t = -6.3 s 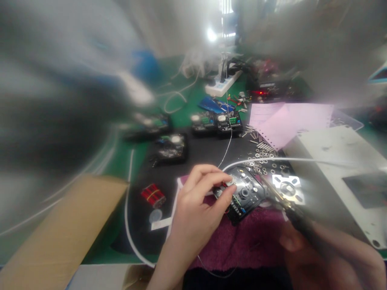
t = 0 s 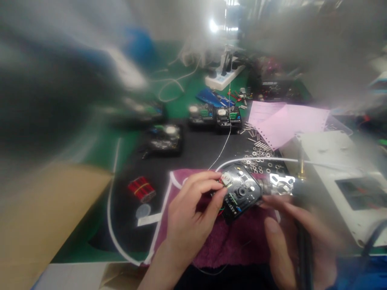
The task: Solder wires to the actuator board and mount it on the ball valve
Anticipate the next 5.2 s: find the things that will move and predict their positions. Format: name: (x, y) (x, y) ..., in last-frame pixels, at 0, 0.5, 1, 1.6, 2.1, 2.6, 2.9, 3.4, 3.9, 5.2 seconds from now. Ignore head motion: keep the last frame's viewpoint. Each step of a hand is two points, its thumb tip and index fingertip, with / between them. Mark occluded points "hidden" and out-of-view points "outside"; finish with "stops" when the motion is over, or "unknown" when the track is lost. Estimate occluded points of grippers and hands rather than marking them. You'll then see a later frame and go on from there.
soldering iron with black handle: (303, 211) (340, 221) (336, 216) (332, 212) (331, 209) (329, 211) (329, 210) (330, 208) (328, 210) (322, 210)
black actuator with circuit board: (240, 193) (238, 192) (233, 185) (236, 189) (238, 192) stops
left hand: (220, 192)/(222, 188) (216, 190)/(218, 185) (212, 184)/(213, 180) (215, 190)/(218, 184) (218, 194)/(220, 188) stops
right hand: (270, 216)/(282, 206) (304, 224)/(302, 215) (298, 216)/(298, 213) (293, 216)/(296, 213) (292, 214)/(298, 211) (290, 219)/(302, 213) (292, 215)/(298, 210) (291, 213)/(296, 210) (294, 216)/(298, 209) (293, 215)/(292, 210)

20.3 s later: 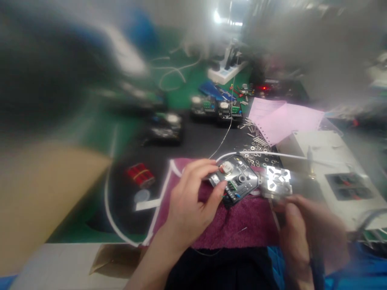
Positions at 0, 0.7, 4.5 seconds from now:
left hand: (220, 183)/(217, 170) (231, 199)/(219, 175) (219, 197)/(225, 193)
right hand: (283, 210)/(292, 202) (279, 205)/(285, 198) unknown

